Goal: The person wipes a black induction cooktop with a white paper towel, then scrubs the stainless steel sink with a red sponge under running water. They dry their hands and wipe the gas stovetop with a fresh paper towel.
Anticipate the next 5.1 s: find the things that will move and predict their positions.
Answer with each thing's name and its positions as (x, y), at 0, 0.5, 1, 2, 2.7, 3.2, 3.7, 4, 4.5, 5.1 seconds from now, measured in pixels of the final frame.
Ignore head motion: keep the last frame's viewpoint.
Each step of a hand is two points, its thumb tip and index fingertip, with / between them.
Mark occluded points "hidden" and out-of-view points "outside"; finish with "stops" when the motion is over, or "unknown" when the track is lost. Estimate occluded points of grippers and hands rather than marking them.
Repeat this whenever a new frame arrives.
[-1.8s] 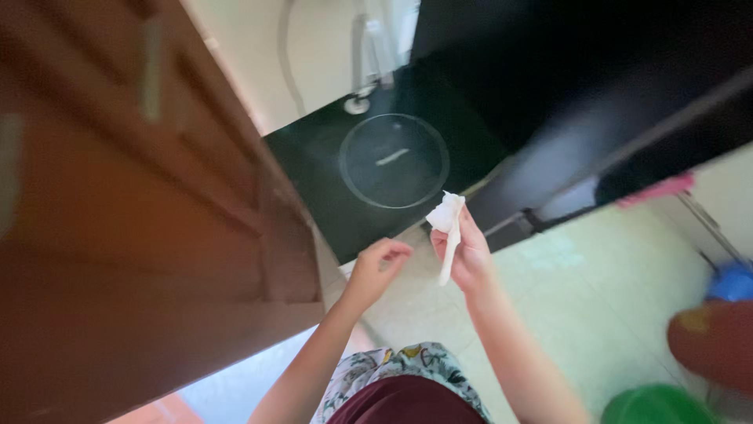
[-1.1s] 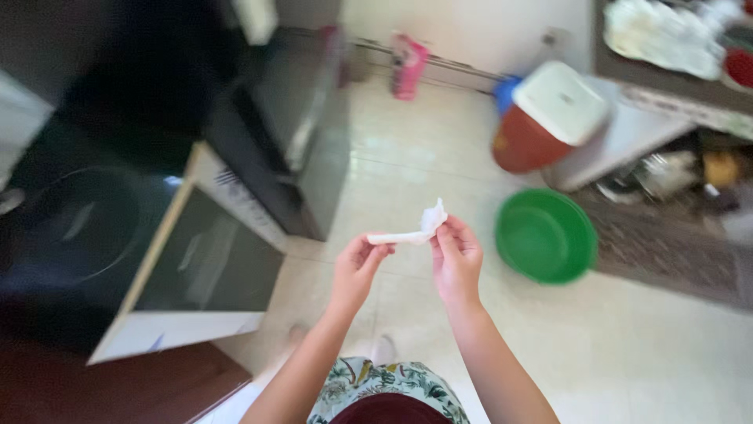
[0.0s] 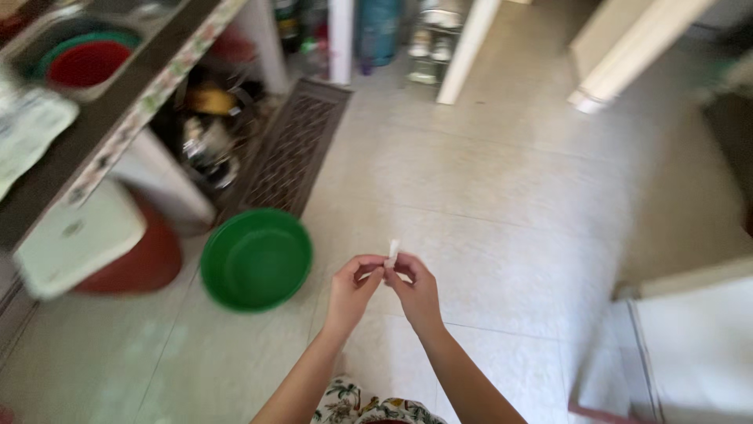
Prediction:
white paper towel: (392, 254) (490, 267) (750, 222) outside (497, 68) (423, 55) (359, 25) (336, 15) outside outside
left hand: (381, 270)/(383, 260) (455, 271)/(463, 254) (509, 133)/(528, 88) (582, 134)/(640, 91) (375, 86)/(383, 50) (337, 52)/(326, 30) (289, 9)/outside outside outside (76, 3)/(53, 3)
right hand: (388, 267)/(392, 255) (488, 272)/(496, 265) (747, 242)/outside outside (499, 80)/(503, 65) (425, 43)/(424, 33) (362, 5)/(356, 7) outside outside outside/(187, 2)

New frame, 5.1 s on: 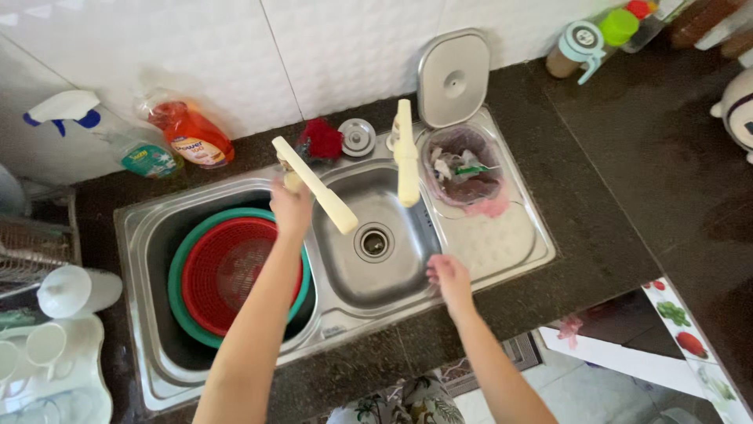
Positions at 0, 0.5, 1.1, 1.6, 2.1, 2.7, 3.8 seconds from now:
red mesh sponge: (321, 139) (321, 139) (321, 139) (321, 139) (321, 139) (321, 139) (351, 141)
left hand: (304, 187)/(281, 173) (295, 201)/(308, 197) (359, 233)/(369, 235) (348, 231)/(364, 235) (326, 223)/(352, 219) (373, 228)/(376, 224) (362, 221)/(368, 220)
right hand: (438, 259)/(432, 258) (355, 226)/(351, 225) (370, 301)/(374, 307) (362, 248)/(355, 248) (333, 214)/(323, 212) (368, 196)/(366, 190) (369, 114)/(352, 120)

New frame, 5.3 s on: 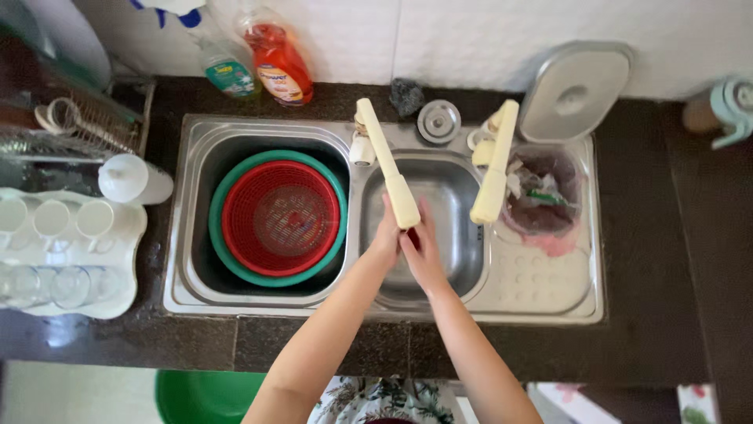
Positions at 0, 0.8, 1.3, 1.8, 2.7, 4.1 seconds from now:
red mesh sponge: (412, 237) (459, 263) (472, 281) (556, 275) (566, 260) (396, 214)
left hand: (386, 198)/(414, 208) (363, 238)/(375, 242) (384, 261)/(386, 246) (382, 267)/(374, 260) (382, 258)/(372, 257) (315, 271)/(322, 274)
right hand: (403, 231)/(410, 208) (452, 263)/(457, 254) (470, 289)/(467, 280) (566, 273)/(568, 270) (564, 269)/(568, 256) (400, 206)/(398, 205)

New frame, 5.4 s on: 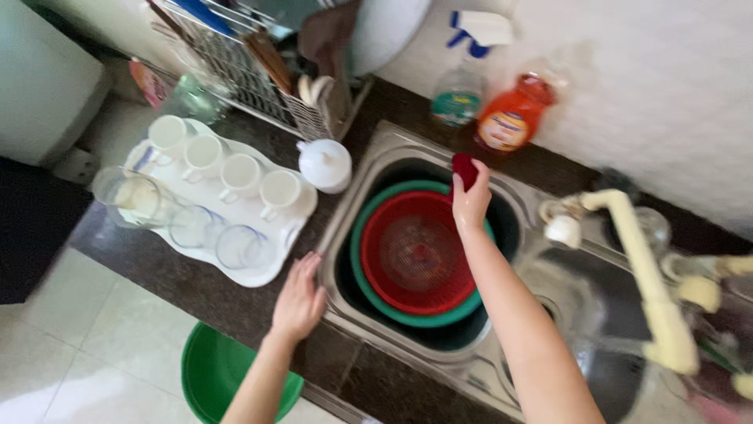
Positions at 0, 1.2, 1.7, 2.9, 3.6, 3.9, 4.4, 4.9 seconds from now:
red mesh sponge: (465, 170) (424, 344) (566, 315) (326, 243) (400, 144) (407, 147) (391, 135) (387, 136)
left hand: (320, 283)/(315, 252) (308, 283)/(310, 245) (286, 313)/(296, 283) (299, 315)/(286, 283) (351, 263)/(344, 244) (367, 276)/(356, 248) (371, 276)/(361, 253) (372, 279)/(364, 257)
right hand: (456, 174)/(471, 160) (447, 360)/(428, 343) (586, 293)/(564, 295) (329, 254)/(322, 239) (408, 157)/(403, 138) (409, 156)/(407, 144) (399, 141)/(400, 132) (395, 153)/(393, 140)

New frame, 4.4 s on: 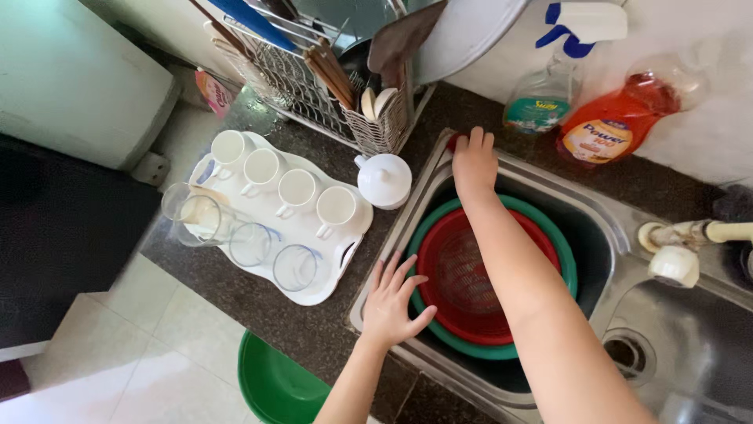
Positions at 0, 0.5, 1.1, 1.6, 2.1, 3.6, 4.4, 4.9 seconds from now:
red mesh sponge: (455, 143) (451, 144) (570, 178) (618, 225) (572, 308) (603, 269) outside outside
left hand: (434, 304)/(422, 276) (436, 307)/(426, 281) (433, 304)/(426, 284) (432, 302)/(425, 288) (432, 303)/(426, 289) (636, 345)/(636, 302) (617, 351)/(632, 316) (619, 353)/(632, 324)
right hand: (464, 150)/(466, 139) (460, 164)/(458, 149) (566, 200)/(568, 191) (602, 237)/(618, 230) (593, 297)/(593, 298) (614, 262)/(614, 251) outside outside

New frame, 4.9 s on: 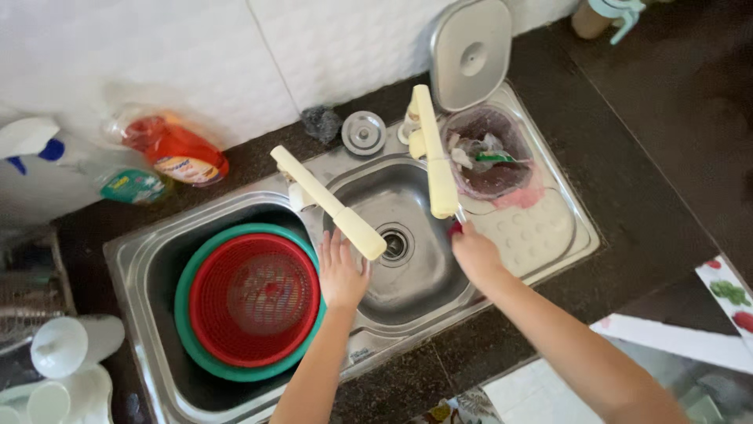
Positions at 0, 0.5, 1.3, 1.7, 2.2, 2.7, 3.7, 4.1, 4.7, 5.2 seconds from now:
red mesh sponge: (456, 230) (458, 198) (501, 224) (499, 247) (479, 279) (322, 225) (378, 229) (394, 236) (358, 247) (360, 255)
left hand: (362, 259)/(346, 238) (360, 262)/(346, 241) (366, 263)/(356, 250) (365, 260)/(354, 246) (361, 261)/(352, 247) (253, 306)/(275, 285) (360, 236)/(381, 229) (384, 225)/(390, 244) (330, 259)/(342, 251) (333, 244)/(357, 230)
right hand: (460, 244)/(462, 243) (454, 213)/(448, 212) (497, 240)/(494, 236) (518, 242)/(506, 237) (496, 303)/(494, 301) (319, 239)/(325, 226) (373, 261)/(371, 252) (419, 260)/(414, 249) (370, 233)/(358, 231) (366, 235)/(361, 238)

